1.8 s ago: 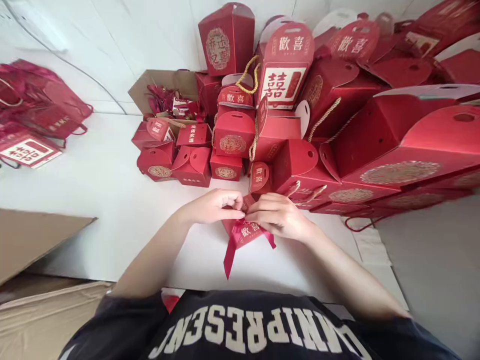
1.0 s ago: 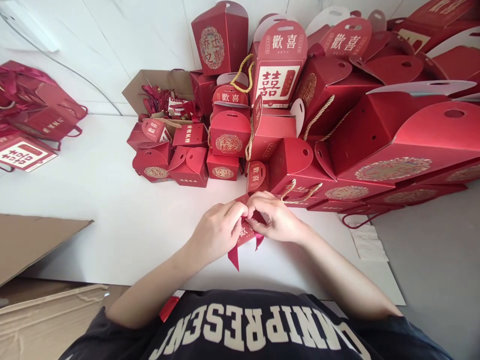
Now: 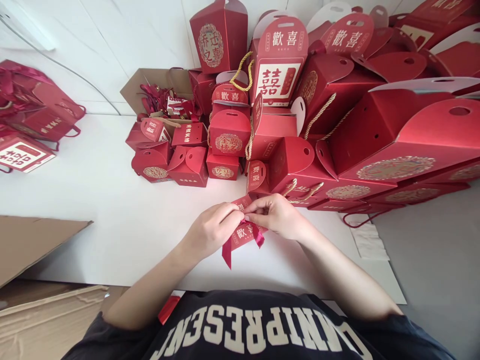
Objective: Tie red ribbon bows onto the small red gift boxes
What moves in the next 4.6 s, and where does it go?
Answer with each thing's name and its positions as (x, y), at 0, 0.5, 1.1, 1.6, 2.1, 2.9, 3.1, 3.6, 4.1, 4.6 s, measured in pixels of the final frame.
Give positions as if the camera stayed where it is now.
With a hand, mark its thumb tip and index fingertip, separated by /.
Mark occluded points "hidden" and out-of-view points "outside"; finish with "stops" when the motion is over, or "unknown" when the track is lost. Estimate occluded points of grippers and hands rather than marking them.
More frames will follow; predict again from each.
small red gift box with printed lid: (242, 226) (242, 229) (244, 230) (240, 225) (239, 224) (237, 223) (237, 223) (237, 221) (238, 220) (237, 216)
left hand: (237, 220)/(240, 223) (237, 217)/(231, 222) (230, 219)/(228, 227) (219, 222)/(214, 225) (206, 205)/(212, 203) (226, 228)/(227, 224) (224, 229)/(227, 224) (221, 220)/(224, 217) (223, 213)/(228, 211) (221, 208)/(228, 205)
right hand: (245, 217)/(242, 219) (246, 221)/(248, 222) (255, 229)/(255, 226) (260, 225)/(263, 222) (256, 211)/(254, 216) (255, 220)/(254, 221) (252, 222)/(255, 224) (249, 219)/(259, 228) (248, 215)/(256, 224) (249, 214)/(256, 225)

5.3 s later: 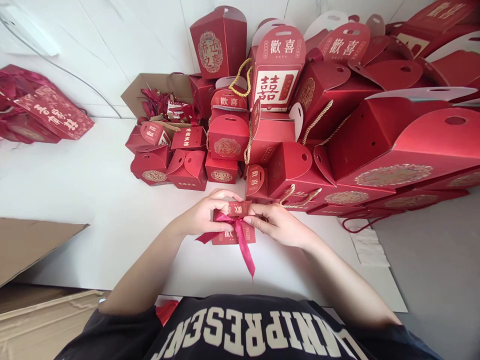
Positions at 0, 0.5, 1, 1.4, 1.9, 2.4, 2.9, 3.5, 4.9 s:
left hand: (234, 229)/(231, 223) (234, 228)/(220, 222) (235, 230)/(218, 220) (235, 230)/(222, 223) (233, 212)/(221, 223) (236, 219)/(225, 224) (235, 232)/(227, 224) (235, 232)/(224, 226) (232, 208)/(216, 221)
right hand: (246, 219)/(253, 228) (240, 236)/(246, 228) (249, 217)/(259, 232) (249, 215)/(263, 233) (244, 217)/(247, 223) (245, 225)/(266, 237) (243, 221)/(251, 224) (243, 223)/(250, 232) (246, 225)/(256, 226)

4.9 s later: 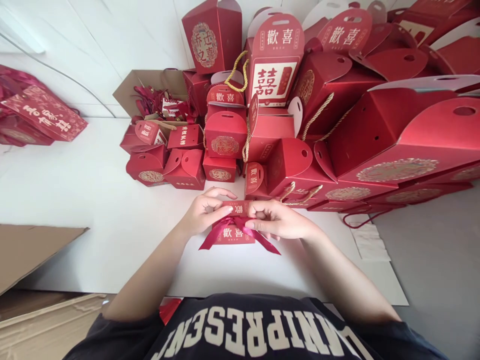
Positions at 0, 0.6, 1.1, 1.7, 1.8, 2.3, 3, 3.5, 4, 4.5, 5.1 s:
left hand: (231, 208)/(215, 222) (240, 228)/(235, 227) (223, 224)/(224, 220) (228, 228)/(211, 223) (229, 230)/(210, 220) (226, 233)/(210, 227) (226, 234)/(208, 227) (224, 210)/(203, 220) (229, 207)/(209, 217) (230, 206)/(210, 215) (235, 219)/(217, 216)
right hand: (245, 225)/(256, 226) (237, 218)/(252, 224) (256, 211)/(253, 206) (252, 230)/(260, 236) (251, 231)/(257, 233) (259, 224)/(245, 216) (241, 221)/(253, 226) (244, 213)/(251, 219) (222, 246)/(211, 241) (239, 260)/(232, 265) (257, 218)/(263, 216)

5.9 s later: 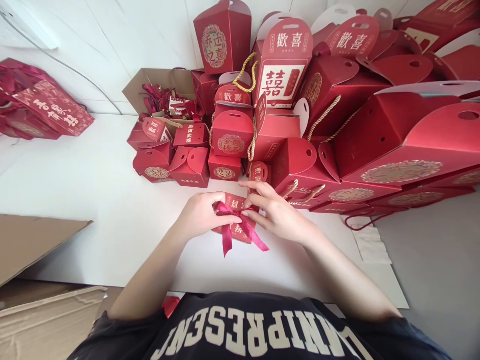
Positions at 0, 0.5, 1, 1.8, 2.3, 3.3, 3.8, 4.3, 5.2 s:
small red gift box with printed lid: (236, 218) (239, 219) (240, 219) (241, 218) (217, 216) (64, 158) (10, 138) stops
red satin ribbon bow: (237, 216) (237, 217) (239, 214) (240, 217) (212, 211) (41, 143) outside stops
small red box with rounded flaps and gold emblem: (154, 164) (154, 164) (154, 164) (154, 164) (154, 164) (154, 164) (152, 163) (173, 177) (227, 211)
left hand: (239, 219)/(220, 214) (238, 225)/(213, 216) (234, 221)/(215, 215) (237, 216)/(216, 214) (212, 218)/(203, 184) unknown
right hand: (247, 211)/(248, 215) (252, 217)/(255, 226) (254, 216)/(256, 224) (259, 241)/(263, 255) (251, 272)/(232, 251) (246, 256)/(243, 258) (245, 254)/(242, 255) (256, 268)/(246, 267) (242, 211)/(243, 209)

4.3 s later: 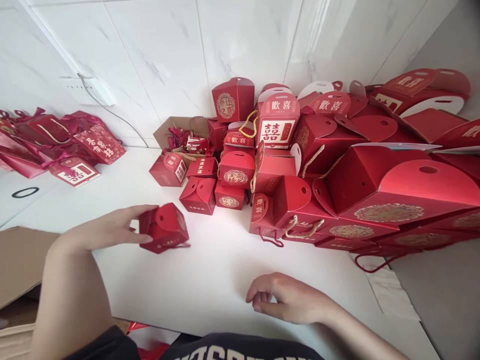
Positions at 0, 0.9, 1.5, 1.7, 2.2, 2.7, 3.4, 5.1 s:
small red box with rounded flaps and gold emblem: (187, 205) (231, 241) (233, 231) (233, 230) (230, 231) (231, 228) (232, 230) (231, 236)
long red satin ribbon: hidden hidden hidden hidden hidden hidden (185, 139) (174, 155)
right hand: (259, 308)/(249, 306) (245, 241)/(247, 239) (249, 246)/(242, 235) (245, 244)/(236, 219) (240, 246)/(230, 232) (250, 242)/(249, 247) (254, 238)/(256, 247) (192, 216)/(206, 171)

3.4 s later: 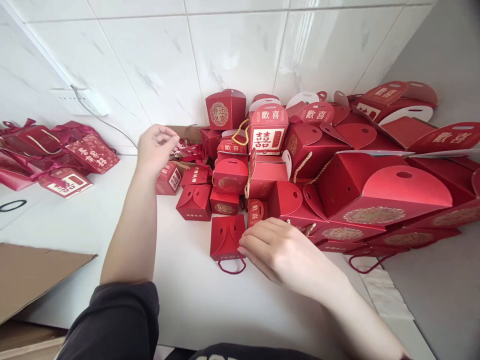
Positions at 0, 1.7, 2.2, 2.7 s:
long red satin ribbon: (180, 148) (168, 167) (108, 181) (51, 194)
small gold tag with red tassel: hidden hidden (206, 258) (189, 264)
left hand: (179, 143)/(178, 138) (165, 135)/(176, 142) unknown
right hand: (249, 245)/(251, 254) (187, 225)/(201, 180) (207, 217)/(210, 226) (187, 289)/(188, 282)

